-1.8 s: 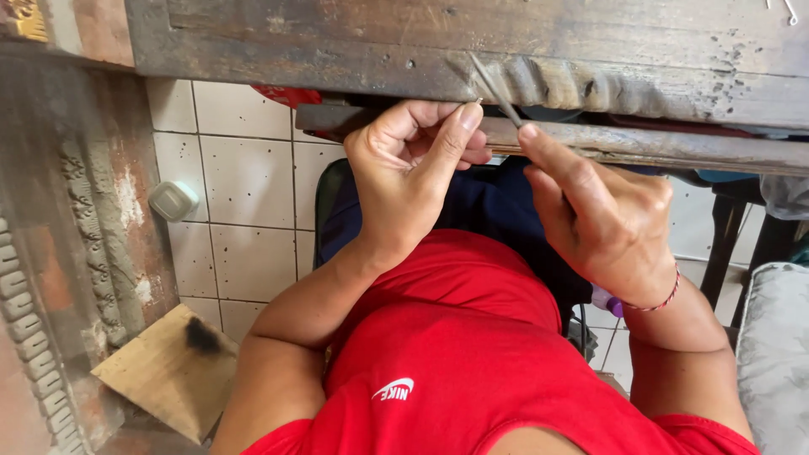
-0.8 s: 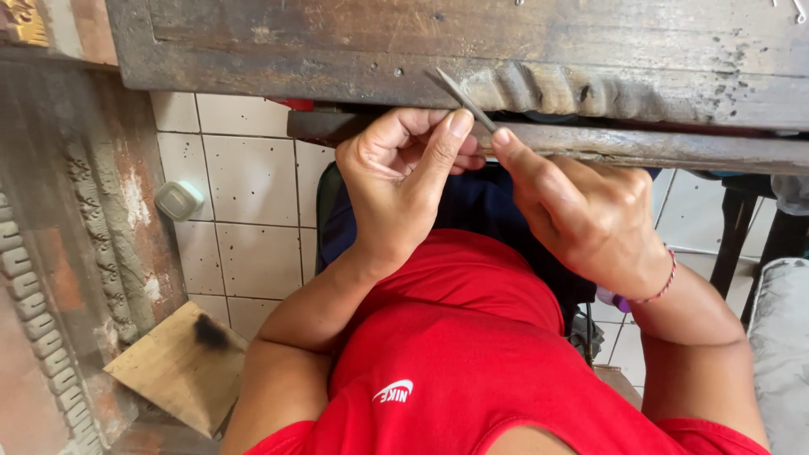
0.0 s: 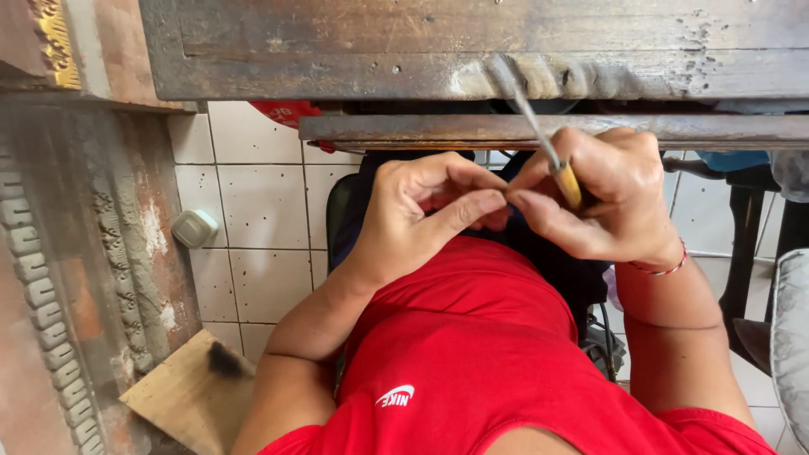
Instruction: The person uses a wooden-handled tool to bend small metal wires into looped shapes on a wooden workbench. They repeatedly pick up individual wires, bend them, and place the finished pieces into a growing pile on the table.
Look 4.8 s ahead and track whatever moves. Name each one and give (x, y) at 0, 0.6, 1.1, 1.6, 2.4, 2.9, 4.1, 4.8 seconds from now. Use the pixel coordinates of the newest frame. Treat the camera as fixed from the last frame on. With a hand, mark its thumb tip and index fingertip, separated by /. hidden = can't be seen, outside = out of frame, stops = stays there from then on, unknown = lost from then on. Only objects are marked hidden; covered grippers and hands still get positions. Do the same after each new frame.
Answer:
wooden-handled needle file: (556, 162) (503, 153) (498, 170) (519, 130) (517, 104) (460, 105) (482, 98) outside
silver wire eye pins: (506, 193) (465, 134) (467, 150) (460, 104) (459, 97) (457, 104) (479, 95) outside
left hand: (496, 200)/(503, 195) (458, 144)/(459, 150) (459, 157)/(460, 168) (453, 114)/(462, 123) (456, 109)/(460, 122) (455, 114)/(463, 129) (465, 100)/(461, 110) outside
right hand: (512, 191)/(522, 194) (517, 184)/(506, 138) (513, 203)/(501, 164) (534, 168)/(531, 132) (527, 140)/(526, 101) (496, 151)/(478, 110) (529, 146)/(501, 109) outside/(795, 53)

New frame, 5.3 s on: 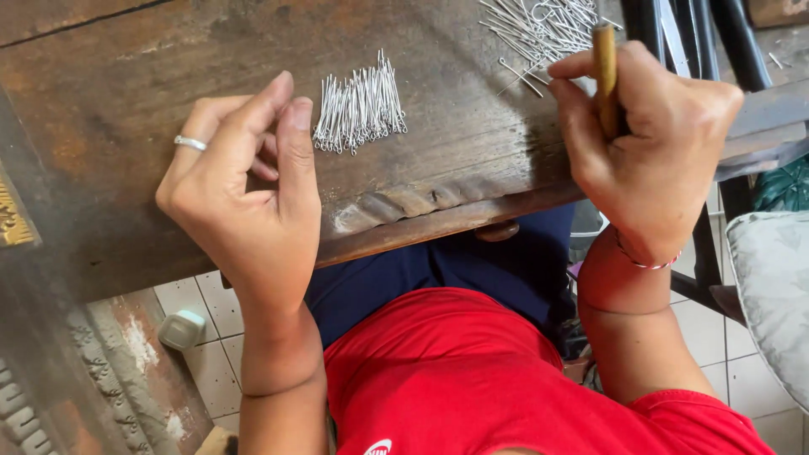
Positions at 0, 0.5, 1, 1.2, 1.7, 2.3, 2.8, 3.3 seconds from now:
wooden-handled needle file: (605, 70) (608, 89) (591, 100) (586, 89) (616, 66) (621, 53) (529, 60) (625, 56)
silver wire eye pins: hidden hidden hidden hidden hidden hidden (450, 83) (388, 62)
left hand: (293, 98)/(290, 84) (295, 94)/(291, 85) (383, 125)/(371, 105) (441, 120)/(425, 101) (492, 115)/(482, 112) (330, 1)/(265, 37) (439, 77)/(443, 65) (385, 44)/(397, 59)
right hand: (568, 78)/(561, 75) (555, 102)/(559, 108) (570, 125)/(596, 135) (582, 109)/(611, 115) (617, 107)/(644, 114) (621, 77)/(670, 111) (476, 86)/(487, 111) (564, 77)/(562, 82)

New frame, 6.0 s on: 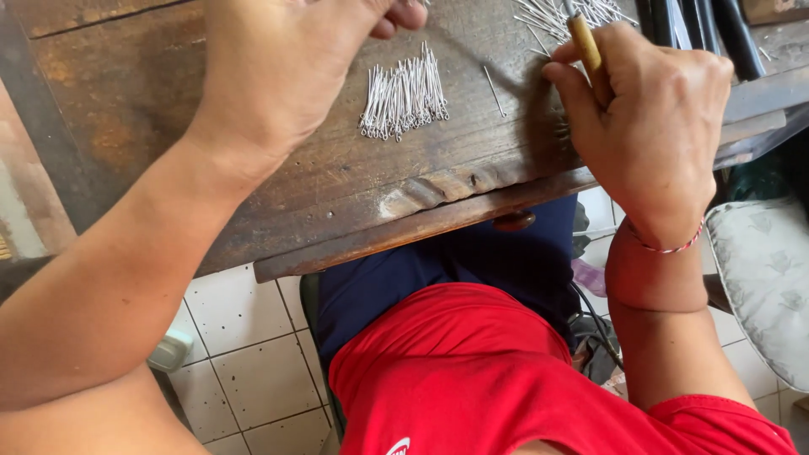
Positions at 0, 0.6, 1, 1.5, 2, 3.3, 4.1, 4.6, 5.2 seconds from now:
wooden-handled needle file: (580, 30) (611, 44) (553, 39) (516, 56) (541, 40) (517, 75) (496, 76) (550, 54) (552, 78)
silver wire eye pins: (423, 4) (470, 45) (479, 55) (474, 56) (484, 36) (479, 30) (461, 35) (459, 101) (455, 185)
left hand: outside (484, 47)/(480, 39) (486, 62)/(490, 59) (481, 54)/(474, 62) (482, 58)/(481, 59) (473, 41)/(469, 52) (462, 45)/(452, 60) unknown
right hand: (551, 58)/(596, 76) (575, 67)/(582, 76) (502, 70)/(512, 87) (444, 104)/(476, 9) (452, 104)/(505, 27) (520, 113)/(518, 52) (503, 113)/(497, 56) (550, 87)/(561, 22) (549, 107)/(565, 50)

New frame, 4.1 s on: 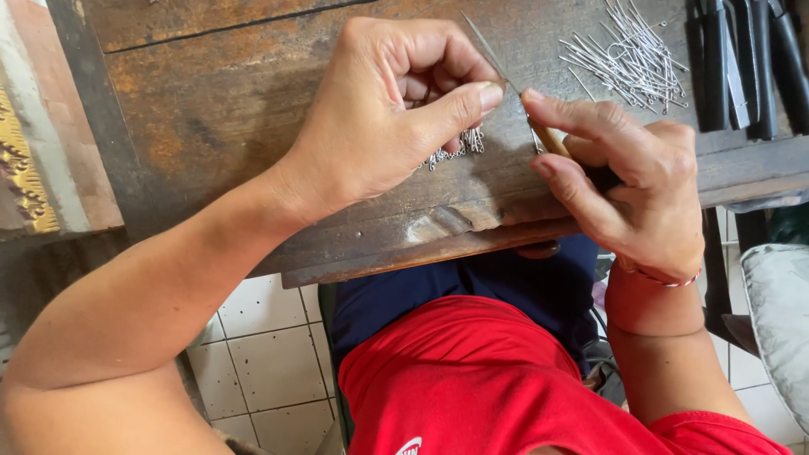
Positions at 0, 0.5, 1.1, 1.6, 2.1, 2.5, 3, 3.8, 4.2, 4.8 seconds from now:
wooden-handled needle file: (533, 119) (590, 105) (590, 129) (510, 257) (478, 255) (438, 232) (469, 248) (465, 253) (533, 317) (503, 246)
silver wire eye pins: (503, 83) (494, 149) (483, 232) (438, 255) (430, 252) (430, 254) (429, 254) (439, 260) (494, 352) (460, 283)
right hand: (536, 154)/(536, 100) (587, 137)/(605, 75) (584, 157)/(606, 103) (518, 269)/(517, 246) (503, 277)/(493, 261) (482, 248)/(457, 242) (507, 265)/(481, 260) (475, 271)/(464, 240) (502, 350)/(497, 331) (481, 291)/(485, 244)

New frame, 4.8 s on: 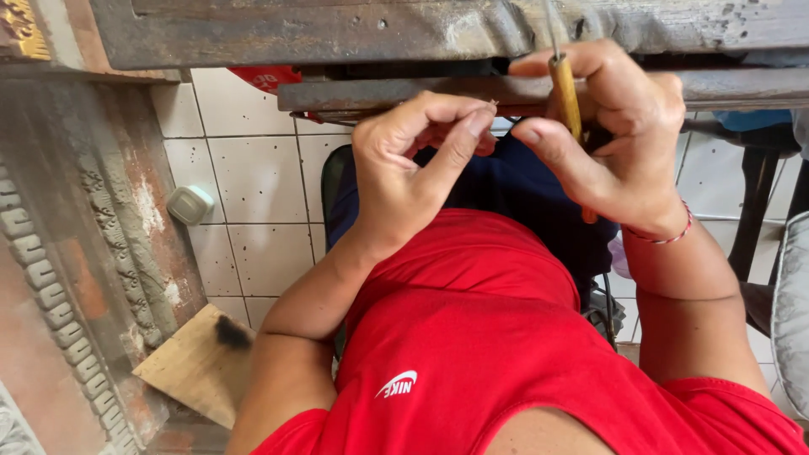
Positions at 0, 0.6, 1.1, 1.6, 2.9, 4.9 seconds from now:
wooden-handled needle file: (560, 68) (518, 134) (513, 131) (546, 94) (485, 84) outside
silver wire eye pins: (493, 104) (494, 112) (492, 112) (457, 63) (452, 60) hidden
left hand: (484, 120)/(488, 121) (486, 122)/(487, 125) (486, 123)/(487, 129) (453, 83)/(460, 89) (445, 72)/(453, 83) unknown
right hand: (517, 127)/(534, 70) (525, 166)/(521, 123) (521, 166)/(519, 123) (540, 131)/(547, 84) (517, 118)/(497, 97) outside

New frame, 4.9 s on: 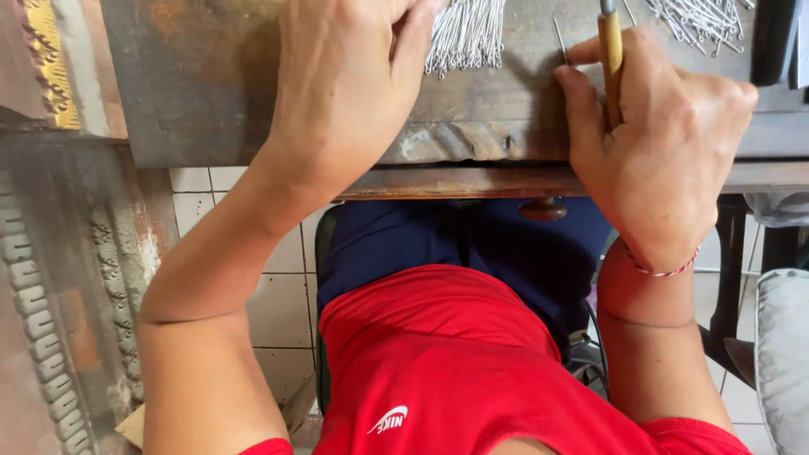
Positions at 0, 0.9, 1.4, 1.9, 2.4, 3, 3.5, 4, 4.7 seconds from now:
wooden-handled needle file: (611, 35) (630, 76) (763, 78) (770, 59) (686, 16) (661, 10) (665, 13) (673, 10) (697, 63)
silver wire eye pin: (560, 40) (545, 61) (557, 40) (571, 14) outside outside outside (589, 15) (578, 62)
right hand: (568, 65)/(588, 68) (578, 79)/(578, 87) (701, 69)/(756, 104) (709, 44)/(718, 62) (627, 12)/(626, 42) (608, 14)/(608, 30) (593, 23)/(604, 32) (602, 28)/(612, 56) (555, 96)/outside

